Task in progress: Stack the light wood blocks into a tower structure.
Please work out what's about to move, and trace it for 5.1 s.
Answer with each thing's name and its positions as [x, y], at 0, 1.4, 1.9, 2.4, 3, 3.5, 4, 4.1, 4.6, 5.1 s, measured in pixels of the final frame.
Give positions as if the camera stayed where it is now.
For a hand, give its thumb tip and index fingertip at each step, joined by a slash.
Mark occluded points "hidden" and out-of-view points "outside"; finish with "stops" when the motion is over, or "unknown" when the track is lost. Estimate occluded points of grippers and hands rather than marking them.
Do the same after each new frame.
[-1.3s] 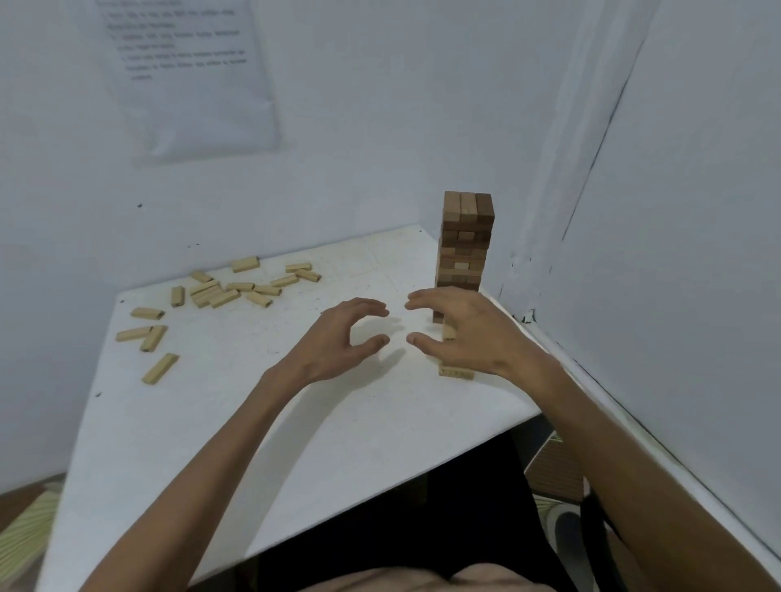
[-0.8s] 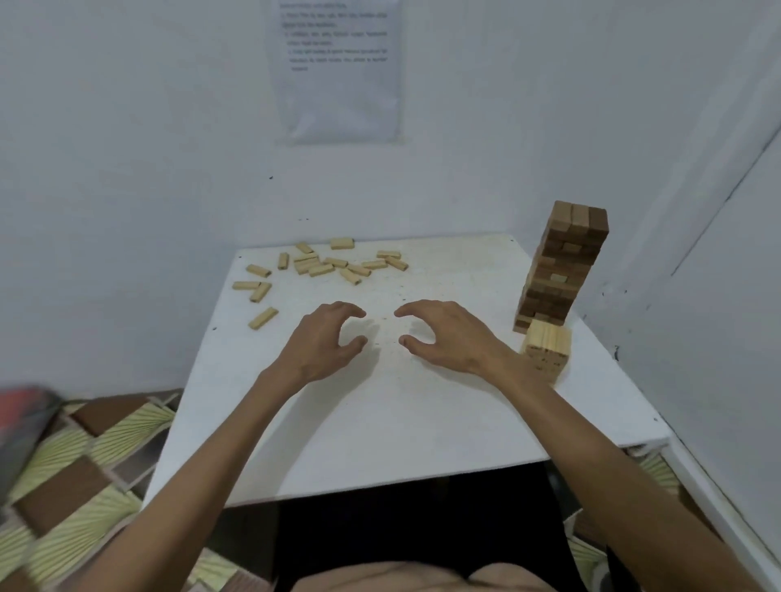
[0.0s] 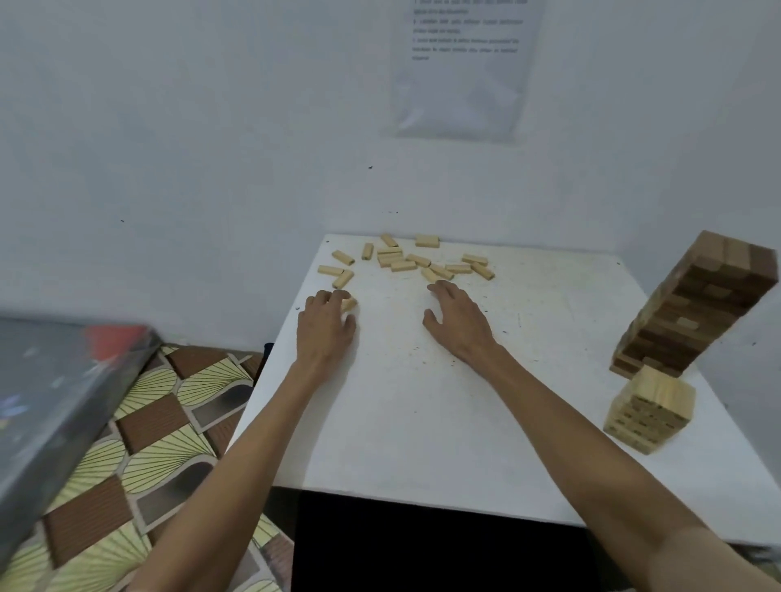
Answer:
light wood block: [348, 304] [385, 325] [423, 358] [436, 369] [432, 364] stops
light wood block: [343, 278] [393, 317] [415, 347] [422, 359] [432, 355] stops
light wood block: [431, 276] [428, 330] [440, 371] [454, 364] [431, 372] stops
left hand: [345, 317]/[346, 298] [395, 327]/[389, 325] [406, 356]/[413, 351] [412, 366]/[420, 355] [424, 379]/[424, 334] [420, 373]/[424, 355] [420, 372]/[425, 347] [421, 372]/[424, 348] [421, 374]/[426, 346] [423, 379]/[423, 361]
right hand: [430, 312]/[434, 287] [432, 338]/[428, 325] [449, 381]/[440, 372] [440, 377]/[439, 354] [436, 376]/[437, 340] [438, 376]/[437, 348] [440, 376]/[436, 348] [441, 376]/[436, 348] [441, 377]/[437, 349] [440, 376]/[434, 342]

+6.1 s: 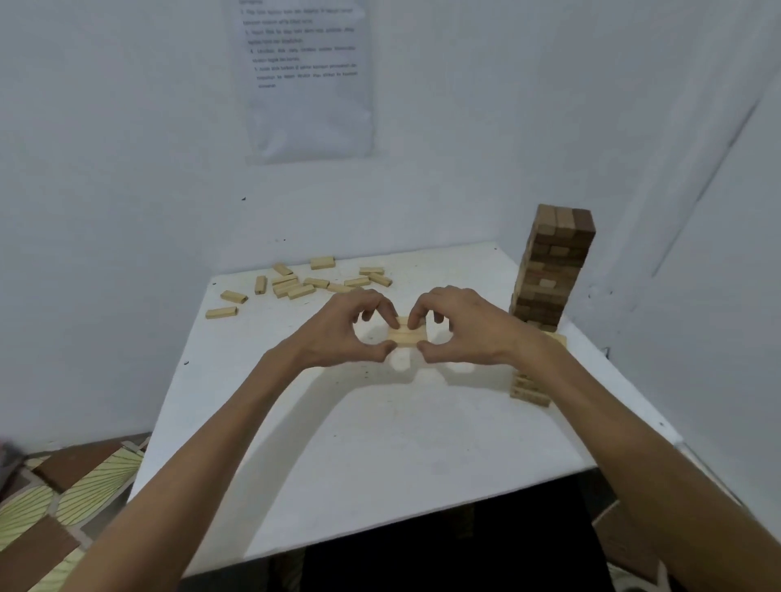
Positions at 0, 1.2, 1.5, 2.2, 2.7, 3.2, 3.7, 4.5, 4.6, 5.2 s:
light wood block: [408, 331] [548, 340] stops
light wood block: [406, 322] [548, 330] stops
light wood block: [408, 339] [547, 349] stops
light wood block: [340, 288] [340, 288] [340, 288] [340, 288] [340, 288] [340, 288] [343, 286] [354, 281] [357, 281] [371, 295]
light wood block: [356, 282] [356, 282] [356, 282] [356, 282] [356, 282] [356, 282] [356, 282] [364, 279] [365, 278] [376, 292]
light wood block: [381, 280] [381, 280] [381, 280] [381, 280] [381, 280] [381, 280] [380, 278] [394, 279] [395, 281] [403, 295]
left hand: [395, 348]/[398, 326] [535, 349]/[532, 331] [536, 352]/[533, 334] [533, 349]/[535, 316] [460, 333]/[458, 314] [367, 325]/[366, 312] [340, 296]/[339, 282] [369, 278]/[360, 276] [371, 278]/[358, 277] [381, 297]/[372, 293]
right hand: [418, 349]/[412, 329] [561, 356]/[556, 335] [560, 359]/[555, 338] [552, 364]/[551, 314] [481, 327]/[479, 302] [403, 318]/[400, 302] [388, 297]/[390, 281] [397, 288]/[401, 285] [400, 290]/[403, 286] [410, 306]/[411, 301]

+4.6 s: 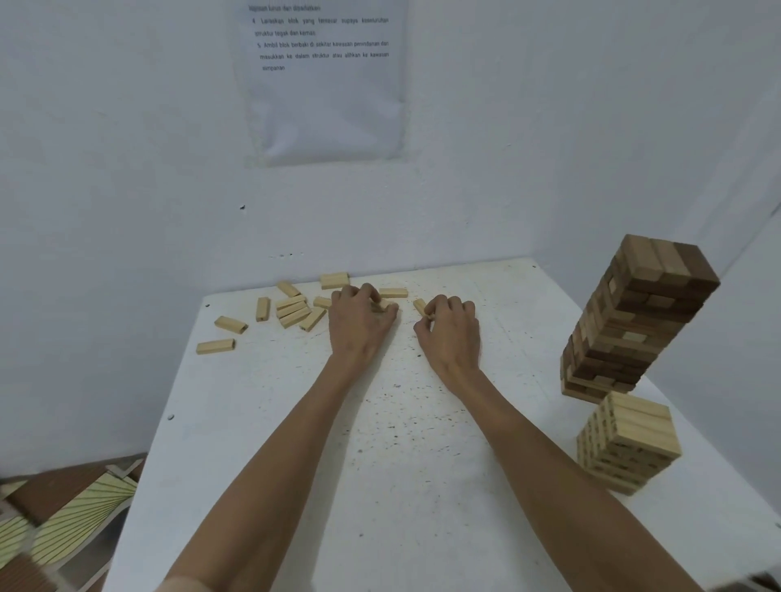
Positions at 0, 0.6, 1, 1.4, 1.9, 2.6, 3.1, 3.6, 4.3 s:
light wood block: [376, 308] [395, 329] [411, 423] [423, 482] [409, 485] [412, 484] [411, 478] [414, 453] [537, 379]
light wood block: [386, 304] [402, 325] [423, 418] [438, 482] [431, 480] [426, 479] [427, 477] [432, 455] [556, 381]
light wood block: [421, 308] [433, 329] [447, 394] [464, 470] [457, 478] [443, 479] [443, 477] [450, 456] [575, 385]
left hand: [394, 305]/[378, 303] [407, 332]/[396, 327] [428, 428]/[416, 412] [449, 505]/[427, 474] [421, 500]/[408, 466] [418, 506]/[411, 469] [426, 507]/[417, 457] [422, 479]/[423, 446] [541, 396]/[544, 373]
right hand: [428, 320]/[431, 315] [442, 342]/[442, 337] [459, 410]/[458, 404] [478, 489]/[479, 480] [474, 501]/[462, 486] [448, 502]/[449, 475] [438, 505]/[429, 453] [442, 475]/[439, 444] [568, 401]/[569, 376]

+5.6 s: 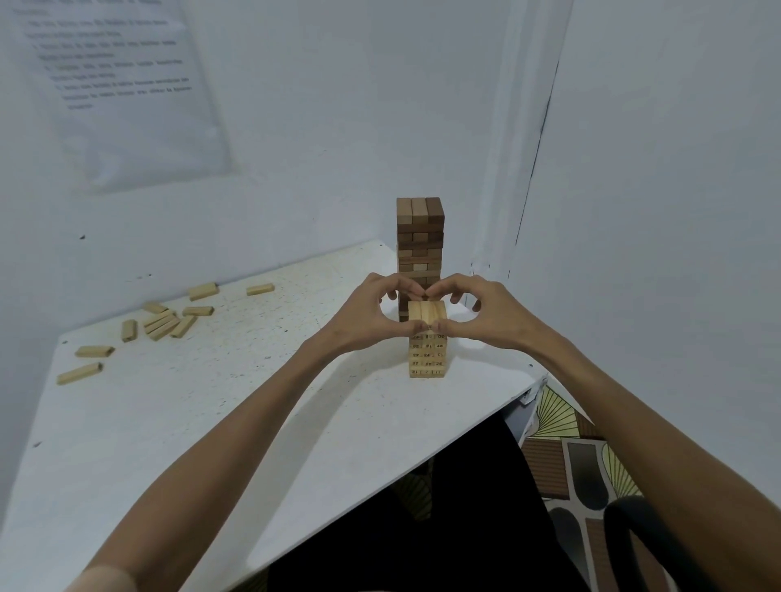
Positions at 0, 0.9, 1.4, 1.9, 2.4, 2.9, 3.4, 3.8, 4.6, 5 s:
light wood block: [183, 326] [183, 326] [183, 326] [183, 326] [179, 325] [192, 297] [206, 305] [209, 305] [251, 395] [243, 407]
light wood block: [198, 310] [198, 310] [198, 310] [198, 310] [198, 310] [198, 310] [203, 312] [209, 314] [240, 403] [236, 397]
light wood block: [260, 288] [260, 288] [260, 288] [260, 288] [249, 288] [255, 290] [255, 290] [251, 302] [265, 421] [261, 415]
left hand: [422, 324]/[423, 293] [367, 304]/[370, 292] [272, 338]/[272, 324] [198, 355]/[189, 340] [179, 332]/[170, 322] [183, 307]/[182, 298] [189, 311]/[199, 305] [198, 318]/[200, 309] [244, 406]/[244, 403] [222, 410]/[225, 409]
right hand: [435, 324]/[430, 295] [402, 299]/[396, 283] [307, 327]/[305, 305] [265, 342]/[265, 323] [257, 304]/[257, 288] [262, 294]/[259, 286] [261, 292]/[259, 283] [258, 305]/[253, 301] [282, 424]/[266, 419] [277, 417]/[262, 391]

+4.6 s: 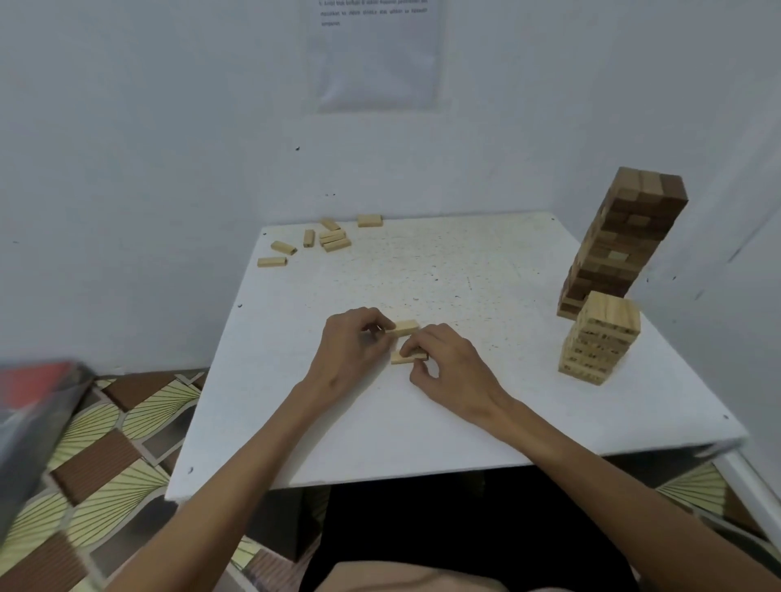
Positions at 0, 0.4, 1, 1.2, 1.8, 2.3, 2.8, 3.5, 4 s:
light wood block: [402, 328] [393, 337] [400, 336] [400, 337] [400, 335] [400, 336] [401, 336] [401, 337] [418, 309]
light wood block: [388, 332] [387, 325] [400, 327] [400, 327] [400, 327] [400, 327] [401, 327] [400, 327] [419, 301]
light wood block: [409, 356] [407, 351] [400, 344] [400, 345] [401, 345] [400, 346] [401, 346] [400, 348] [418, 319]
left hand: [391, 336]/[392, 334] [375, 332]/[377, 332] [401, 353]/[391, 308] [397, 355]/[389, 310] [391, 347]/[392, 324] [393, 353]/[394, 318] [395, 354]/[390, 337] [393, 355]/[387, 340] [410, 328]/[409, 304]
right hand: [419, 365]/[408, 355] [417, 357]/[410, 329] [407, 351]/[406, 319] [407, 351]/[405, 320] [407, 349]/[405, 320] [408, 351]/[405, 321] [408, 353]/[406, 322] [416, 354]/[410, 337] [433, 331]/[426, 309]

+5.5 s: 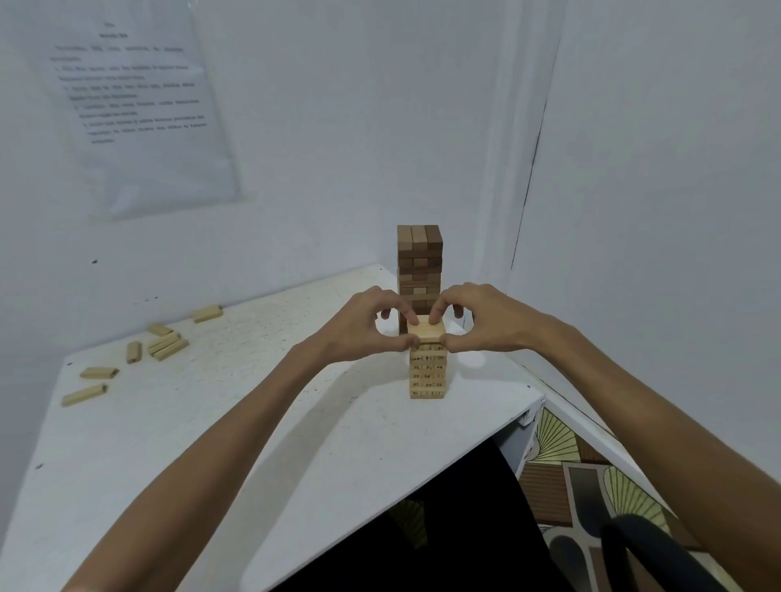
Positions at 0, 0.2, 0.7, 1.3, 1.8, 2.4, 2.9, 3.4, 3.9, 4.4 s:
light wood block: [84, 394] [84, 394] [84, 394] [84, 394] [84, 394] [84, 394] [84, 394] [86, 391] [92, 369] [97, 372]
light wood block: [172, 349] [172, 349] [172, 349] [172, 349] [172, 349] [172, 349] [172, 349] [172, 349] [181, 359] [189, 363]
left hand: [418, 339]/[417, 321] [417, 343]/[417, 324] [418, 343]/[417, 324] [417, 344]/[415, 322] [385, 327]/[383, 314] [272, 365]/[271, 354] [159, 422]/[158, 410] [74, 415]/[86, 391] [79, 376]/[88, 367] [89, 383]/[96, 378]
right hand: [439, 341]/[432, 323] [441, 343]/[433, 324] [444, 343]/[435, 325] [443, 346]/[434, 322] [419, 330]/[410, 304] [306, 356]/[296, 334] [230, 398]/[222, 382] [185, 372]/[177, 353] [190, 356]/[187, 351] [198, 361]/[193, 357]

